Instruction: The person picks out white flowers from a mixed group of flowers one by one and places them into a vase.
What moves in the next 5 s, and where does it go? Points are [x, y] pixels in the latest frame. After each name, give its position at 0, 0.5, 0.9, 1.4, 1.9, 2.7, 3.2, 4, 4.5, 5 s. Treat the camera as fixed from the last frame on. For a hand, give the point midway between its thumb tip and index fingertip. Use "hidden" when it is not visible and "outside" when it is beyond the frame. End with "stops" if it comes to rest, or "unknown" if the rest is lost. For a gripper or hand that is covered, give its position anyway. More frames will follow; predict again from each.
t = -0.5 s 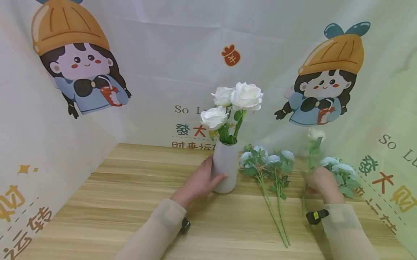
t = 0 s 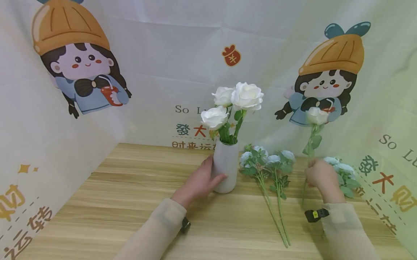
white rose with leafy stem: [311, 144] [310, 135] [308, 129] [303, 120] [301, 112] [306, 88] [295, 81] [249, 100] [248, 114] hidden
right hand: [298, 168] [297, 158] [291, 153] [286, 146] [279, 144] [269, 119] [252, 112] [232, 130] [233, 125] unknown

